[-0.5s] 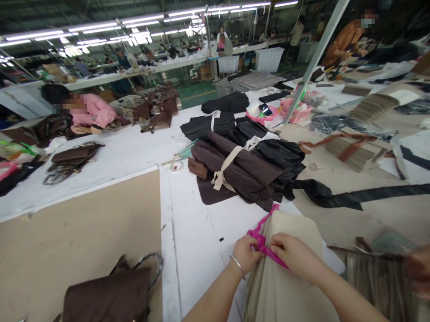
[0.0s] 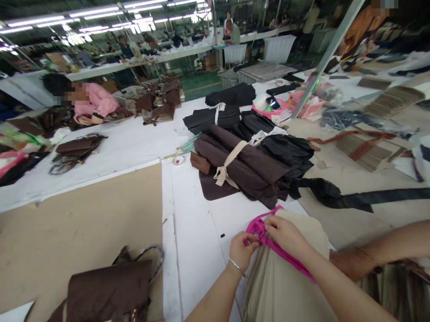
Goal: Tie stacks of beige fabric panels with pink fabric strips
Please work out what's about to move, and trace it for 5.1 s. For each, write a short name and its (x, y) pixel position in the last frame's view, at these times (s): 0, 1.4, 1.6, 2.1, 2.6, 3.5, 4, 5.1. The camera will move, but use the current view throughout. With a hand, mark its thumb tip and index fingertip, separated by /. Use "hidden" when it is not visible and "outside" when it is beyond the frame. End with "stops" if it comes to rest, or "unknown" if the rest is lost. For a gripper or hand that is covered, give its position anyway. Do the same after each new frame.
left hand: (258, 244)/(258, 243) (249, 218)/(246, 216) (232, 211)/(217, 200) (248, 232)/(251, 231) (260, 233)/(260, 239) (253, 229)/(256, 229) (258, 230)/(263, 233) (259, 244)/(259, 241)
right hand: (267, 227)/(270, 232) (268, 215)/(265, 213) (264, 206)/(254, 190) (260, 228)/(261, 234) (270, 215)/(274, 229) (268, 233)/(273, 241) (270, 232)/(273, 238) (267, 229)/(272, 236)

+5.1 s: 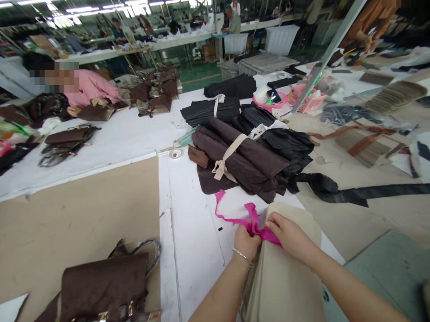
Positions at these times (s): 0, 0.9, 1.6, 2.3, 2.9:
pink fabric strip: (257, 229) (256, 235) (274, 232) (323, 248) (330, 266)
stack of beige fabric panels: (284, 271) (284, 271) (284, 271) (288, 275) (302, 285)
left hand: (259, 237)/(260, 234) (254, 232)/(254, 227) (274, 247)/(277, 245) (282, 255)/(276, 252) (334, 276)/(334, 281)
right hand: (268, 223)/(273, 230) (268, 209)/(264, 211) (281, 251)/(277, 228) (357, 226)/(349, 221) (359, 287)/(356, 280)

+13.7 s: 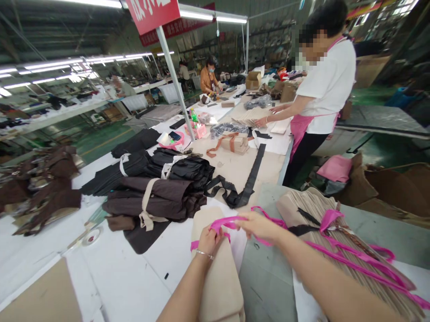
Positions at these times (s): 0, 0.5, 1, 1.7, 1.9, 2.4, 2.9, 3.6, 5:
pink fabric strip: (228, 223) (241, 219) (231, 249) (209, 241) (206, 234) (218, 229) (213, 231) (198, 235) (209, 225)
left hand: (218, 225)/(222, 235) (222, 234)/(221, 238) (220, 235)/(219, 242) (219, 244)/(216, 242) (217, 241)/(216, 242) (211, 231)/(211, 230) (211, 226)/(210, 229) (198, 235)/(197, 235) (206, 224)/(206, 214)

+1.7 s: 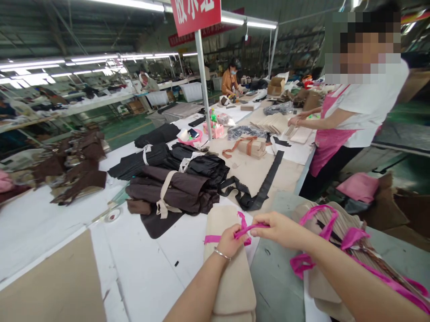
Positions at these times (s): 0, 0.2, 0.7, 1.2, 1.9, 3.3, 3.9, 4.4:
pink fabric strip: (243, 232) (239, 225) (245, 224) (241, 225) (226, 227) (238, 218) (236, 221) (232, 222)
left hand: (248, 237)/(244, 236) (247, 234)/(243, 235) (240, 224)/(238, 224) (239, 219)/(237, 223) (227, 226)/(225, 226) (236, 217)/(235, 208) (235, 217)/(235, 219) (230, 212)/(229, 215)
right hand: (252, 230)/(259, 235) (247, 204)/(250, 210) (258, 217)/(258, 221) (242, 234)/(240, 231) (231, 248)/(230, 244) (240, 229)/(238, 231) (239, 223)/(240, 226) (233, 232)/(234, 232)

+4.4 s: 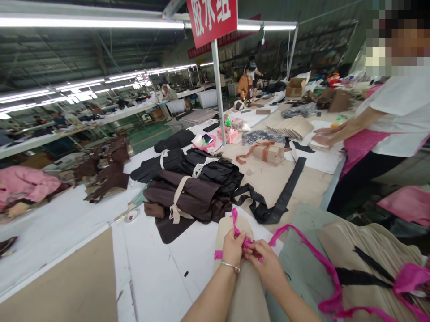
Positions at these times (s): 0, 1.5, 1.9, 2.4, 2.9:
pink fabric strip: (247, 243) (240, 248) (240, 243) (248, 246) (240, 259)
left hand: (244, 230)/(244, 234) (250, 251)/(249, 243) (245, 249)/(244, 254) (248, 254)/(245, 251) (244, 243)/(245, 244)
right hand: (248, 257)/(249, 256) (233, 236)/(237, 244) (253, 247)/(250, 249) (251, 251)/(251, 251) (250, 243)/(247, 243)

